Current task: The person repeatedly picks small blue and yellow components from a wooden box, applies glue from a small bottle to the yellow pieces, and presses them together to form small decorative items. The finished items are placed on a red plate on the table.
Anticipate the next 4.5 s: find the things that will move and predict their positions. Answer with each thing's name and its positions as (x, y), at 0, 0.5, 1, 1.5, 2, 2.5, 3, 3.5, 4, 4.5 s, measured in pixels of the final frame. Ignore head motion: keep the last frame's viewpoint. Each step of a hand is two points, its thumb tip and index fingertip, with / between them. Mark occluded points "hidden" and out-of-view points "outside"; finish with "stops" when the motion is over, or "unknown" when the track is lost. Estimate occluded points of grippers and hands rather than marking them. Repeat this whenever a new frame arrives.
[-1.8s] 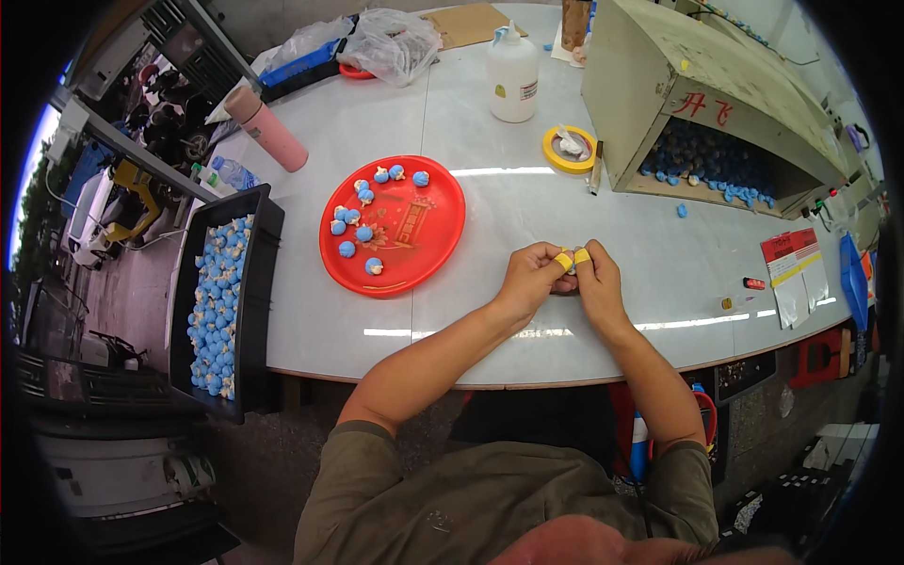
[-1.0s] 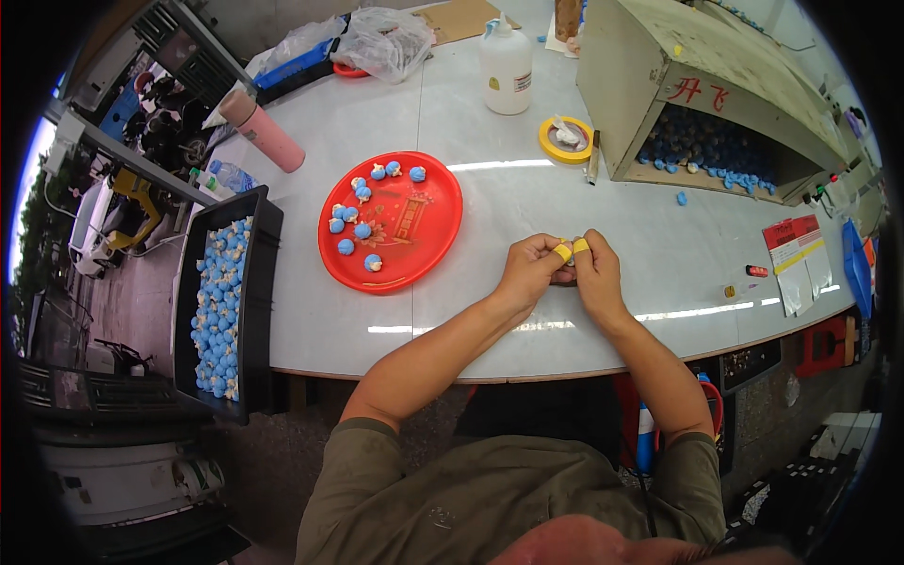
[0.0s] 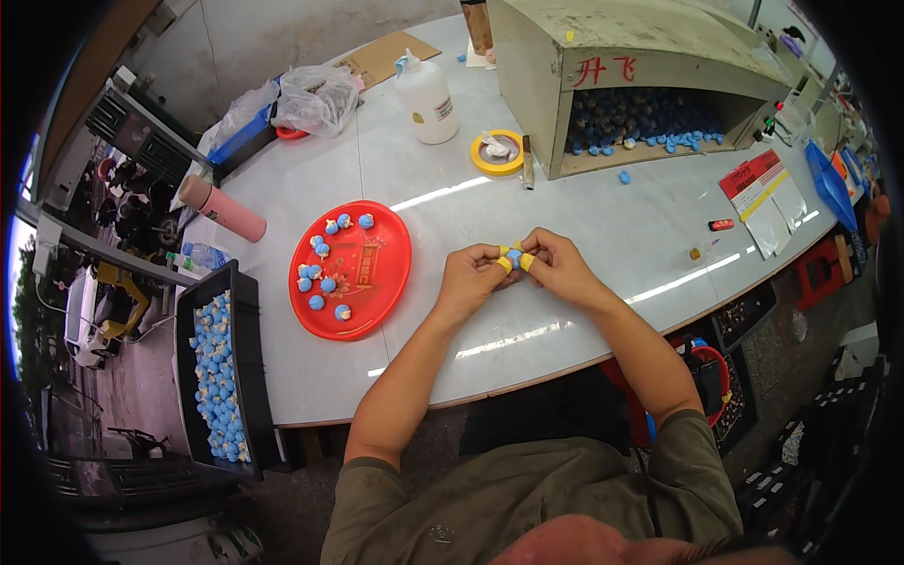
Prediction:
small blue and cream toy head: (514, 257) (513, 259) (514, 255) (336, 238) stops
small blue and cream toy head: hidden hidden hidden hidden hidden (522, 271) (519, 277) (524, 281) (533, 296) (533, 294)
small translucent glue bottle: (695, 253) (695, 253) (695, 253) (695, 253) (695, 253) (695, 253) (695, 253) (604, 267) (573, 303) (566, 303)
left hand: (507, 261)/(512, 255) (508, 264)/(511, 258) (505, 257)/(507, 252) (349, 238)/(358, 222) (377, 234)/(388, 220) (526, 272)/(523, 273) (518, 278)/(522, 271) (520, 284)/(526, 273) (531, 298)/(537, 288) (532, 297)/(537, 287)
right hand: (526, 260)/(522, 256) (525, 264)/(518, 260) (524, 261)/(517, 250) (582, 173)/(582, 164) (568, 141)/(568, 129) (527, 283)/(520, 251) (701, 258)/(727, 252) (598, 276)/(606, 254) (560, 305)/(567, 287) (555, 305)/(561, 289)

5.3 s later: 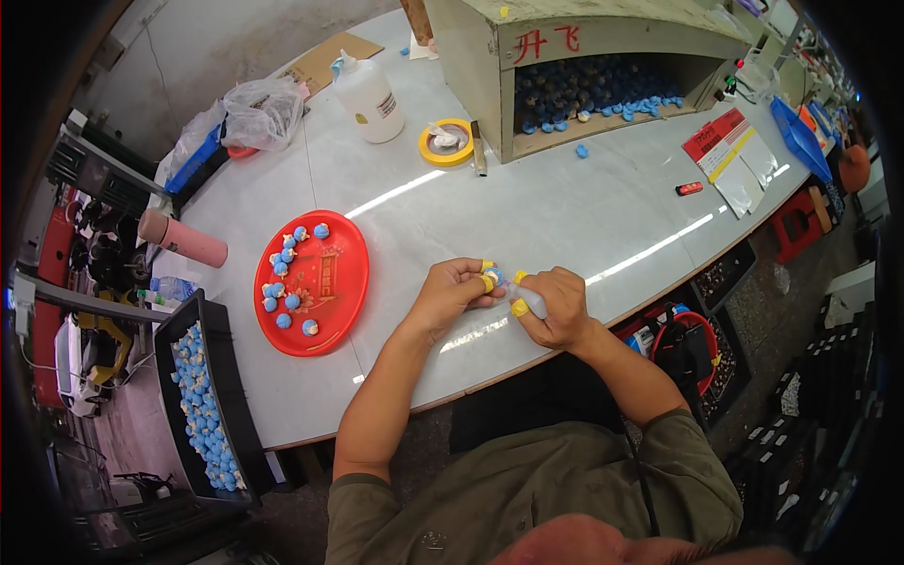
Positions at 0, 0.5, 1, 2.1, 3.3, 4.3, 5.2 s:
small blue and cream toy head: (493, 277) (493, 278) (495, 277) (486, 265) (465, 240) (478, 240) (476, 241)
small translucent glue bottle: (530, 299) (530, 297) (528, 294) (686, 218) (668, 213) stops
left hand: (491, 279)/(495, 269) (491, 279)/(498, 270) (493, 279)/(499, 272) (484, 269)/(487, 255) (461, 243)/(460, 234) (471, 248)/(472, 238) (472, 249)/(468, 238)
right hand: (518, 302)/(524, 284) (518, 299)/(524, 281) (517, 295)/(523, 279) (679, 216)/(700, 209) (480, 242)/(475, 230) (488, 242)/(476, 218) (499, 244)/(476, 225)

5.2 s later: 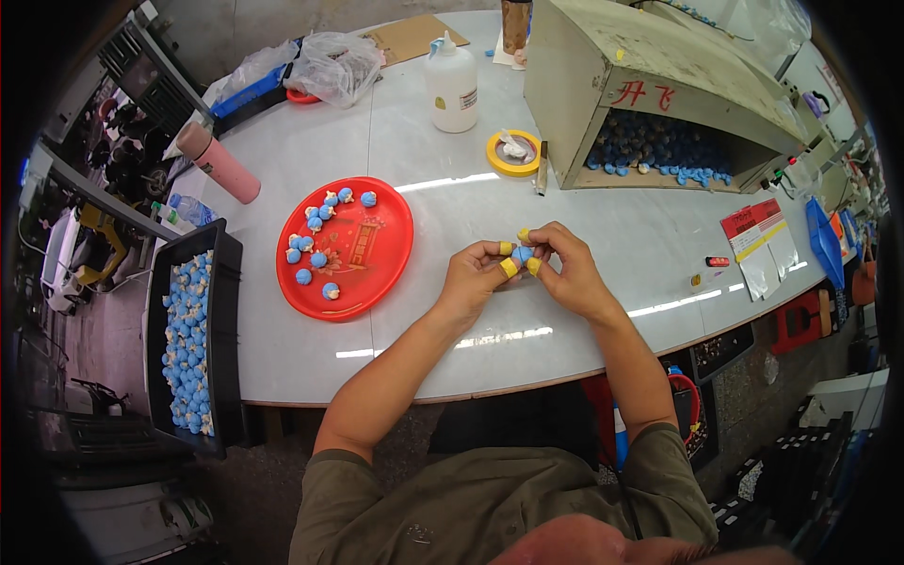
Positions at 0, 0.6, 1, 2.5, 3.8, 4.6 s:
left hand: (516, 260)/(513, 249) (516, 258)/(515, 253) (511, 257)/(512, 253) (517, 261)/(515, 256) (507, 253)/(511, 257) (508, 241)/(506, 234)
right hand: (542, 263)/(527, 239) (536, 263)/(526, 240) (532, 262)/(523, 239) (535, 263)/(525, 247) (518, 251)/(525, 265) (522, 246)/(518, 236)

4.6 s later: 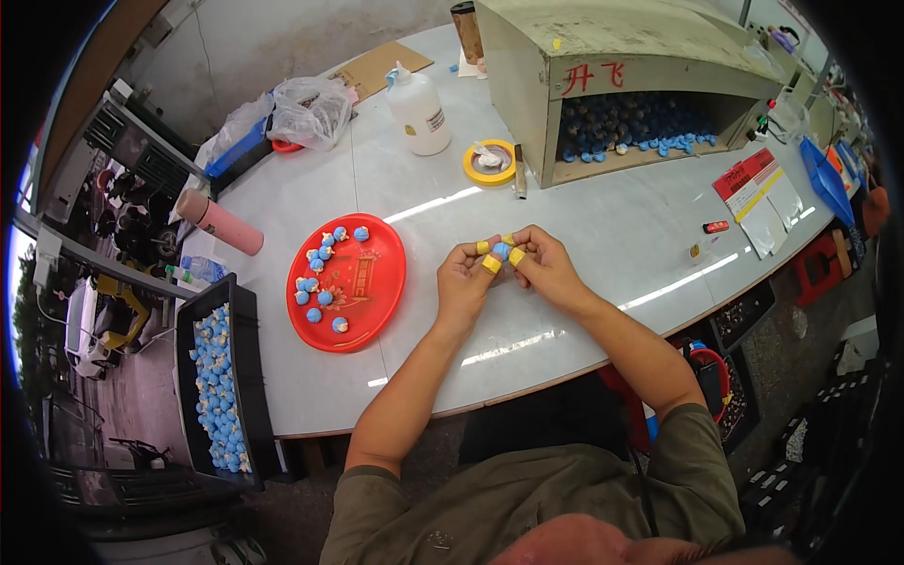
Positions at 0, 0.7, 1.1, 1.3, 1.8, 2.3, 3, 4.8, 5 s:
small blue and cream toy head: (501, 250) (504, 266) (504, 265) (507, 266) (508, 274) stops
left hand: (495, 251)/(494, 244) (497, 268)/(502, 262) (496, 266)/(503, 264) (499, 268)/(503, 267) (500, 276)/(505, 274) stops
right hand: (510, 253)/(506, 243) (513, 264)/(506, 260) (512, 262)/(508, 260) (517, 265)/(513, 262) (518, 275)/(514, 270) stops

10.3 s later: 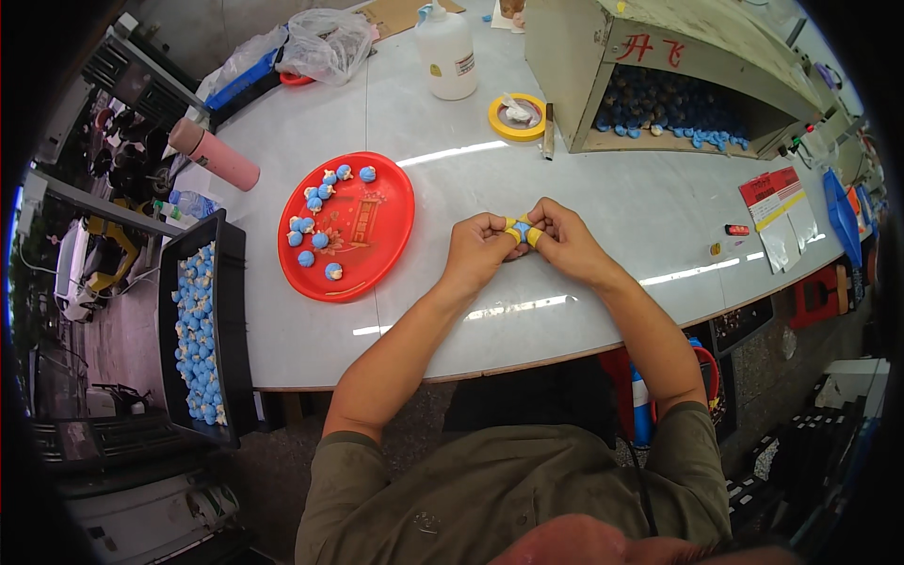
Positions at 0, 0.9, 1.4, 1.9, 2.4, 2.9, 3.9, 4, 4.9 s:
left hand: (515, 232)/(518, 228) (515, 230)/(517, 227) (513, 232)/(516, 226) (514, 228)/(513, 221) (513, 228)/(514, 223) (505, 218)/(513, 214) (519, 222)/(520, 203) (518, 221)/(520, 203) (511, 219)/(514, 208)

